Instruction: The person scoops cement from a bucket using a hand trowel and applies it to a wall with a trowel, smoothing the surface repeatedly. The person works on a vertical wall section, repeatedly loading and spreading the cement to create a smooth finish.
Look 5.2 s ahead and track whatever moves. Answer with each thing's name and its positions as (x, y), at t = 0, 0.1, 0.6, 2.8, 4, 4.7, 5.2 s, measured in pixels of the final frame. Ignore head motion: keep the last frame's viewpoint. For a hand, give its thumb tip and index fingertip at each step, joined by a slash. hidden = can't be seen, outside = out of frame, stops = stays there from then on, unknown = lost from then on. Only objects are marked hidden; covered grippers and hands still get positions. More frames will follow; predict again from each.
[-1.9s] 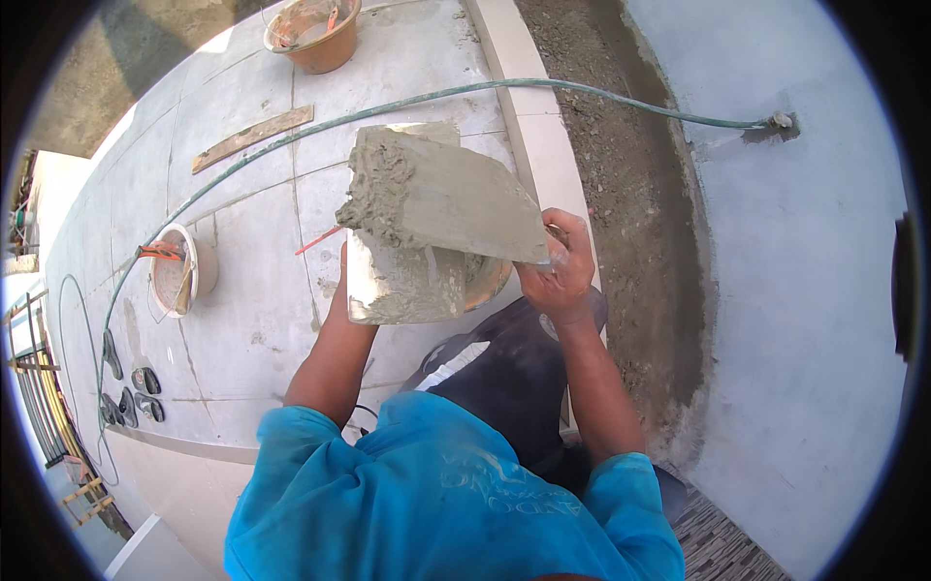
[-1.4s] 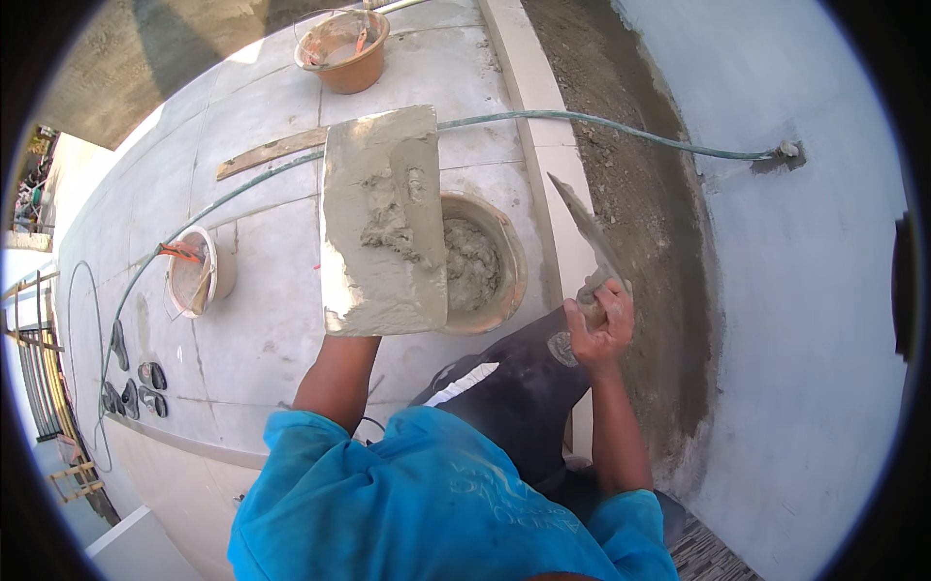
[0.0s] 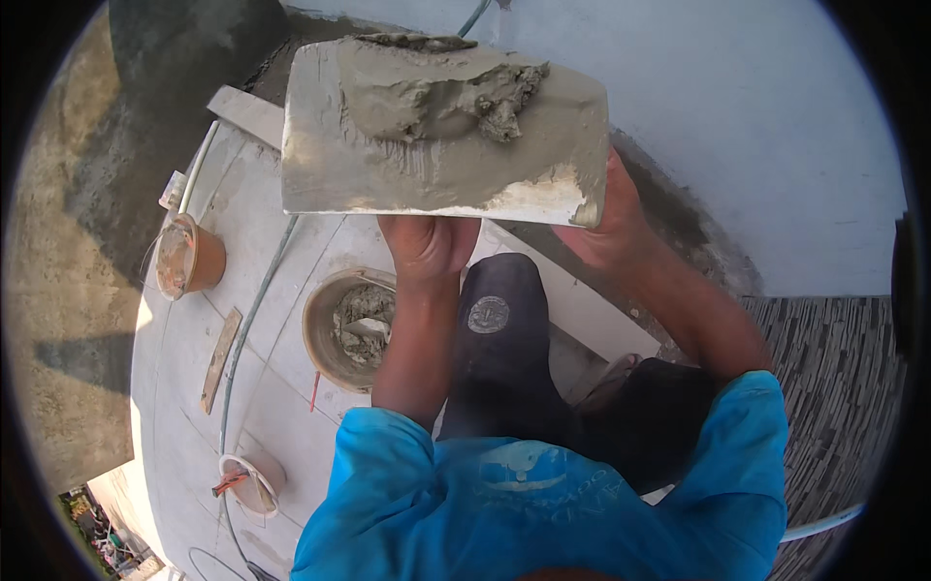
rectangular plastering trowel: (444, 131) (637, 105) (707, 317) (640, 335) (639, 332) (637, 328) (641, 317)
left hand: (407, 193)/(408, 129) (611, 124)/(611, 75) (589, 303)/(582, 284) (424, 235)/(432, 219) (454, 248)/(451, 215) (457, 249)/(433, 229) (455, 246)/(424, 234)
right hand: (541, 205)/(520, 129) (738, 175)/(691, 104) (718, 317)/(707, 305) (637, 328)/(630, 321) (636, 324)/(629, 318) (636, 320)/(628, 318) (641, 309)/(629, 309)

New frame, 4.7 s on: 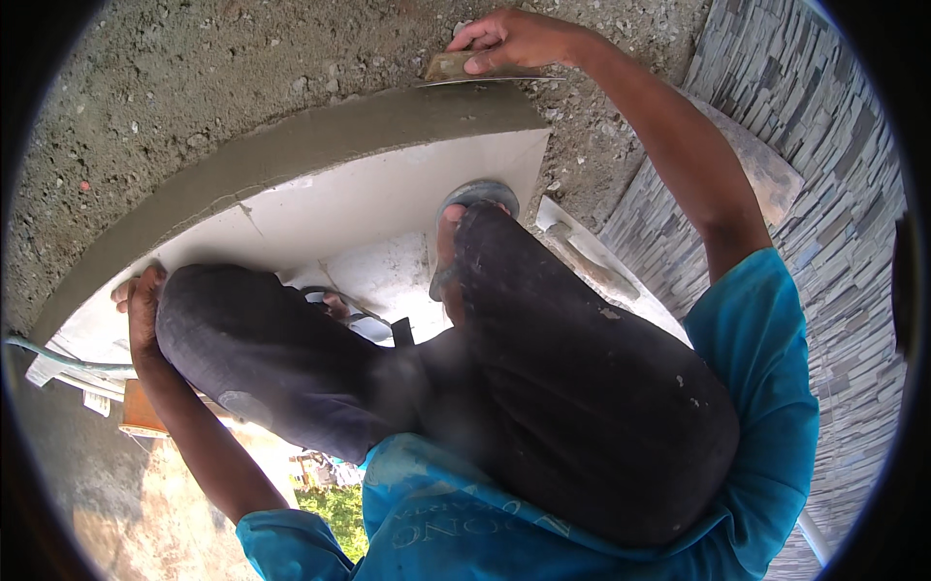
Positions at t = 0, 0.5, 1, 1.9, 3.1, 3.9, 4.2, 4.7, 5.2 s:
rectangular plastering trowel: (484, 73) (469, 80) (472, 111) (515, 79) (297, 117) (111, 225) (237, 92) (602, 252) (497, 136)
left hand: (158, 274)/(135, 268) (155, 276)/(140, 275) (155, 271)/(141, 275) (158, 272)/(145, 282) (182, 239)/(138, 270) (199, 241)/(161, 238) (197, 229)/(151, 225) (167, 210)/(165, 201) (99, 283)/(90, 277)
right hand: (470, 69)/(457, 52) (453, 75)/(434, 65) (456, 112)/(436, 82) (495, 74)/(507, 58) (260, 109)/(275, 113) (85, 217)/(99, 225) (174, 11)/(161, 47) (625, 254)/(618, 222) (516, 123)/(508, 102)

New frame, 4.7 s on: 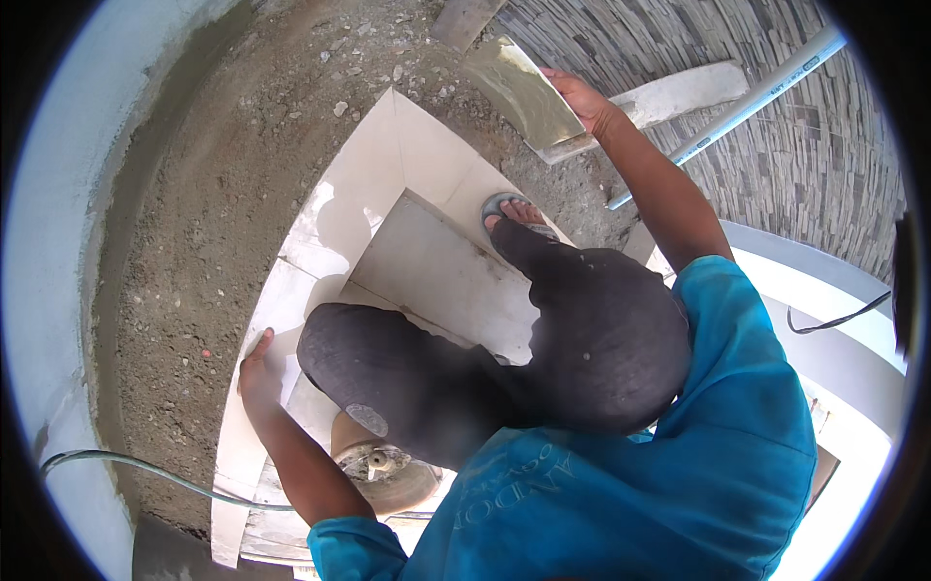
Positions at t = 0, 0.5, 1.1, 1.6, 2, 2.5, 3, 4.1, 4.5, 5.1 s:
rectangular plastering trowel: (527, 96) (423, 131) (385, 118) (384, 125) (400, 131) (413, 135) (403, 129) (408, 142) (357, 490) (451, 506)
wooden-handled hand trowel: (378, 462) (378, 462) (378, 462) (378, 462) (378, 462) (378, 462) (378, 462) (378, 462) (378, 462) (351, 499)
left hand: (264, 329)/(269, 337) (227, 391)/(226, 404) (330, 324)/(328, 337) (350, 339)/(336, 345) (350, 343)/(336, 349) (355, 331)/(338, 336) (362, 355)/(344, 358) (444, 253)/(405, 238) (405, 504)/(365, 495) (479, 516)/(452, 507)
right hand: (530, 75)/(507, 72) (416, 114)/(407, 113) (382, 103)/(376, 105) (382, 110)/(371, 109) (395, 120)/(388, 117) (413, 130)/(408, 126) (397, 118)/(393, 118) (438, 125)/(384, 99) (363, 464)/(323, 469) (341, 497)/(336, 496)

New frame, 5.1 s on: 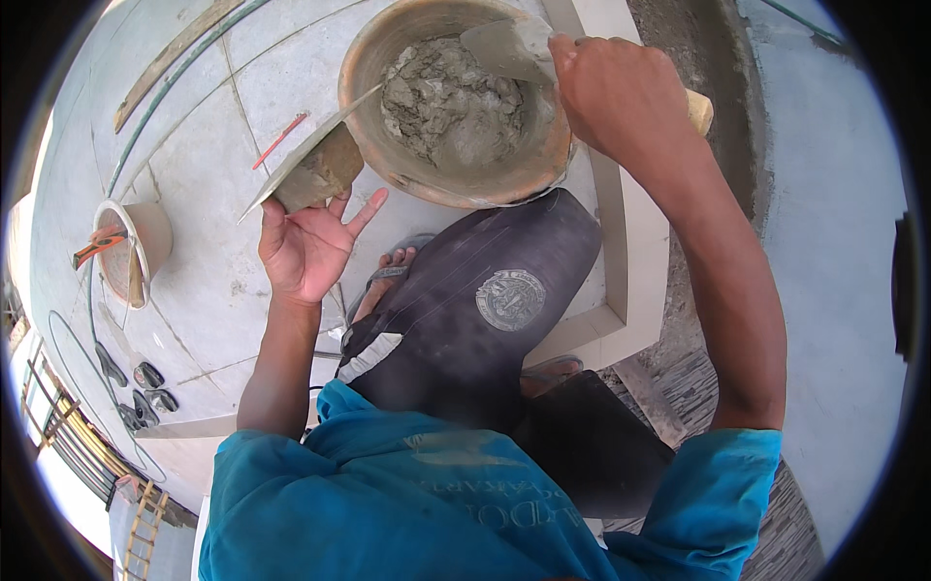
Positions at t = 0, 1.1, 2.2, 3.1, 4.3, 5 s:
rectangular plastering trowel: (310, 157) (277, 64) (426, 124) (345, 186) (774, 447) (547, 379)
wooden-handled hand trowel: (512, 51) (457, 125) (559, 115) (452, 49) (684, 524) hidden
left hand: (249, 197)/(297, 151) (248, 81)/(274, 58) (362, 77)/(425, 42) (282, 124)/(339, 58) (764, 438)/(788, 412) (652, 299)/(656, 282)
right hand: (569, 76)/(572, 70) (498, 144)/(504, 137) (601, 136)/(639, 121) (670, 225)/(591, 217) (749, 485)/(779, 457) (552, 388)/(556, 373)

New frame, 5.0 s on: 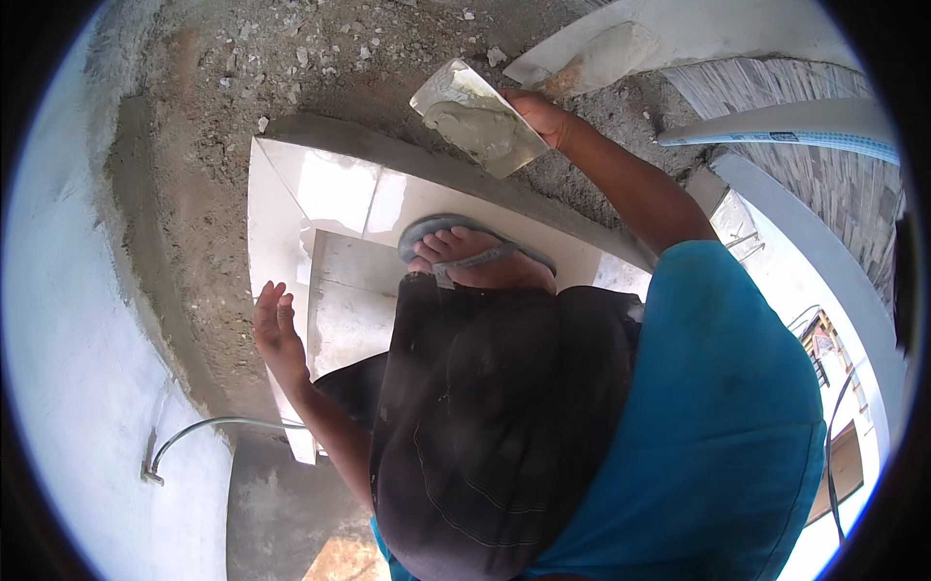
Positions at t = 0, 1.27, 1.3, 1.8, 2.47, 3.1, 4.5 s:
rectangular plastering trowel: (477, 119) (454, 144) (452, 141) (436, 165) (453, 125) (413, 136) (367, 140)
left hand: (282, 300)/(271, 285) (383, 241)/(344, 208) (401, 238)/(363, 202) (490, 250)/(454, 217) (278, 272)/(273, 264) (254, 305)/(243, 302) (260, 290)/(271, 316)
right hand: (482, 97)/(458, 101) (443, 126)/(444, 117) (440, 127)/(441, 118) (424, 145)/(420, 135) (452, 108)/(436, 100) (402, 120)/(406, 110) (350, 122)/(371, 117)

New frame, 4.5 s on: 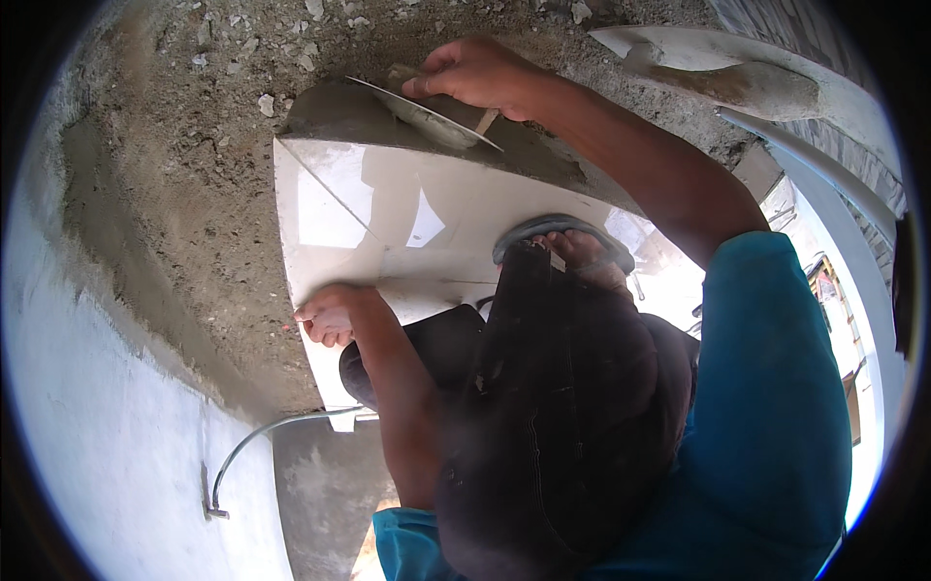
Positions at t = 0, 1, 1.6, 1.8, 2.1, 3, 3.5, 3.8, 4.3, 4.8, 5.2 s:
rectangular plastering trowel: (428, 115) (414, 78) (367, 97) (374, 112) (395, 117) (535, 122) (592, 152) (613, 204) (590, 150) (605, 184) (622, 189)
left hand: (299, 303)/(315, 326) (301, 298)/(324, 318) (294, 305)/(317, 326) (295, 305)/(316, 324) (298, 298)/(317, 314) (280, 294)/(290, 304) (278, 305)/(284, 307) (270, 321)/(268, 313) (260, 375)/(252, 367) (268, 377)/(266, 370) (264, 373)/(265, 360)
right hand: (406, 95)/(425, 83) (395, 53)/(397, 46) (343, 76)/(334, 69) (352, 99)/(337, 79) (368, 93)/(345, 87) (540, 100)/(506, 97) (586, 136)/(570, 122) (617, 196)/(595, 164) (586, 137)/(571, 121) (611, 173)/(578, 139) (623, 191)/(613, 165)

